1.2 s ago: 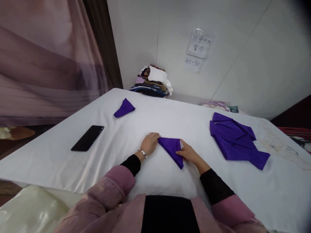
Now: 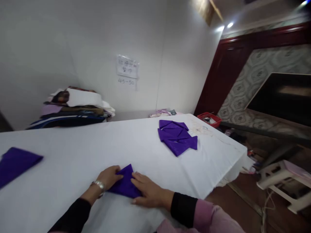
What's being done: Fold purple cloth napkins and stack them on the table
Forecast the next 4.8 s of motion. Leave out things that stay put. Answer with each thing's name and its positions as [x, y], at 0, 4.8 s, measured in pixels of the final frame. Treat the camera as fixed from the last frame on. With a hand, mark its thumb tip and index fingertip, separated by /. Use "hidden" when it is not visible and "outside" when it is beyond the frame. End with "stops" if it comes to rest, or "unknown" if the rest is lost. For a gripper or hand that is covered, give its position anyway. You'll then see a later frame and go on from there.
purple cloth napkin: [125, 182] [191, 129]
left hand: [121, 176]/[121, 175] [145, 176]/[146, 170]
right hand: [133, 207]/[132, 178] [190, 134]/[190, 136]

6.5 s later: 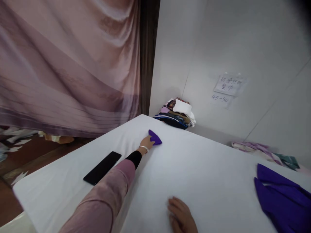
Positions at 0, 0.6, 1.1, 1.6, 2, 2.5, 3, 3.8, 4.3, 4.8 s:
purple cloth napkin: hidden [195, 191] [190, 193] [195, 214] [185, 210] [183, 207] [184, 214] outside [208, 213] [201, 232]
right hand: [174, 217]/[170, 206] [192, 201]/[190, 190] [211, 206]/[203, 190] [210, 214]/[207, 202] outside/[243, 232] [199, 209]/[195, 201] [203, 223]/[202, 200] outside outside [275, 217]/[270, 214]

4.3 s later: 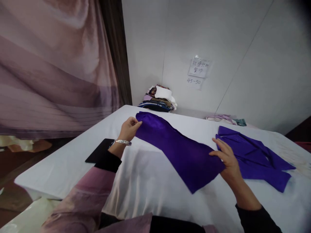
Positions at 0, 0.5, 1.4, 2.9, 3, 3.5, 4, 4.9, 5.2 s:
purple cloth napkin: [180, 151] [178, 163] [171, 169] [192, 96] [187, 106] [173, 152] [173, 155] [172, 149] [171, 149]
left hand: [142, 122]/[137, 124] [141, 133]/[139, 126] [143, 142]/[144, 143] [129, 71]/[136, 62] [131, 95]/[138, 90] [132, 161]/[139, 158] [137, 152]/[137, 153] [150, 130]/[149, 132] [149, 130]/[148, 131]
right hand: [212, 157]/[209, 156] [214, 143]/[213, 144] [198, 155]/[196, 155] [294, 98]/[290, 83] [276, 128]/[270, 115] [220, 187]/[215, 186] [227, 175]/[226, 170] [201, 139]/[200, 137] [200, 139]/[201, 136]

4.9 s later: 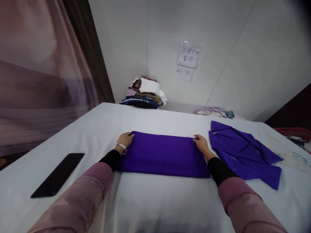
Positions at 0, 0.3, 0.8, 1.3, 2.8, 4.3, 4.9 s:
purple cloth napkin: [163, 154] [162, 154] [162, 153] [161, 152] [168, 178] [167, 174] [166, 175]
left hand: [134, 134]/[134, 136] [134, 134]/[132, 135] [132, 132]/[129, 131] [154, 161]/[153, 151] [132, 200]/[136, 181] [129, 151]/[128, 151] [130, 148]/[130, 149]
right hand: [194, 139]/[193, 136] [193, 138]/[194, 135] [194, 137]/[195, 134] [152, 169]/[155, 154] [201, 199]/[191, 182] [174, 177]/[174, 162] [175, 177]/[174, 162]

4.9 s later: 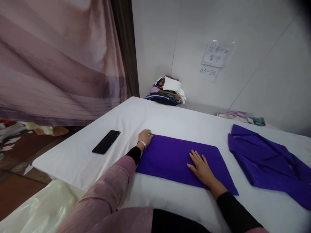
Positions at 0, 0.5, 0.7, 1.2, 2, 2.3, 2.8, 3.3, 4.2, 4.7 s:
purple cloth napkin: [181, 161] [179, 157] [177, 157] [177, 155] [178, 154] [176, 156] stops
left hand: [152, 134]/[152, 135] [154, 133]/[154, 133] [153, 133]/[152, 133] [150, 132]/[150, 130] [169, 168]/[168, 155] [165, 170]/[164, 156] [155, 164]/[154, 153] [155, 144]/[153, 136] [156, 142]/[153, 134] [157, 142]/[154, 133]
right hand: [189, 165]/[189, 153] [173, 158]/[175, 145] [186, 154]/[187, 144] [174, 173]/[174, 155] [176, 177]/[176, 160] [223, 171]/[226, 163] [177, 174]/[177, 160] [204, 160]/[205, 152] [183, 160]/[183, 147] [204, 164]/[206, 153]

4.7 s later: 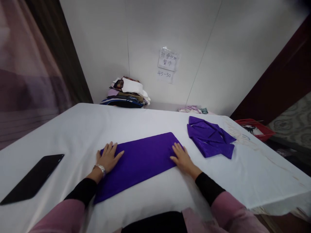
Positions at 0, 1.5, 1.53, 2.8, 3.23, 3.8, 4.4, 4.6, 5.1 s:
purple cloth napkin: [141, 161] [149, 158] [150, 158] [168, 156] [168, 155] stops
left hand: [123, 153]/[118, 144] [124, 179]/[133, 174] [127, 176]/[137, 171] [151, 147]/[149, 144] [149, 147]/[150, 144] [149, 148]/[150, 144] [170, 168]/[169, 155] [170, 167]/[169, 155] [161, 158]/[157, 148]
right hand: [172, 157]/[173, 147] [126, 197]/[129, 168] [129, 193]/[130, 170] [186, 153]/[185, 150] [186, 151]/[189, 144] [188, 153]/[189, 143] [176, 153]/[176, 145] [178, 152]/[179, 144] [171, 165]/[170, 153]

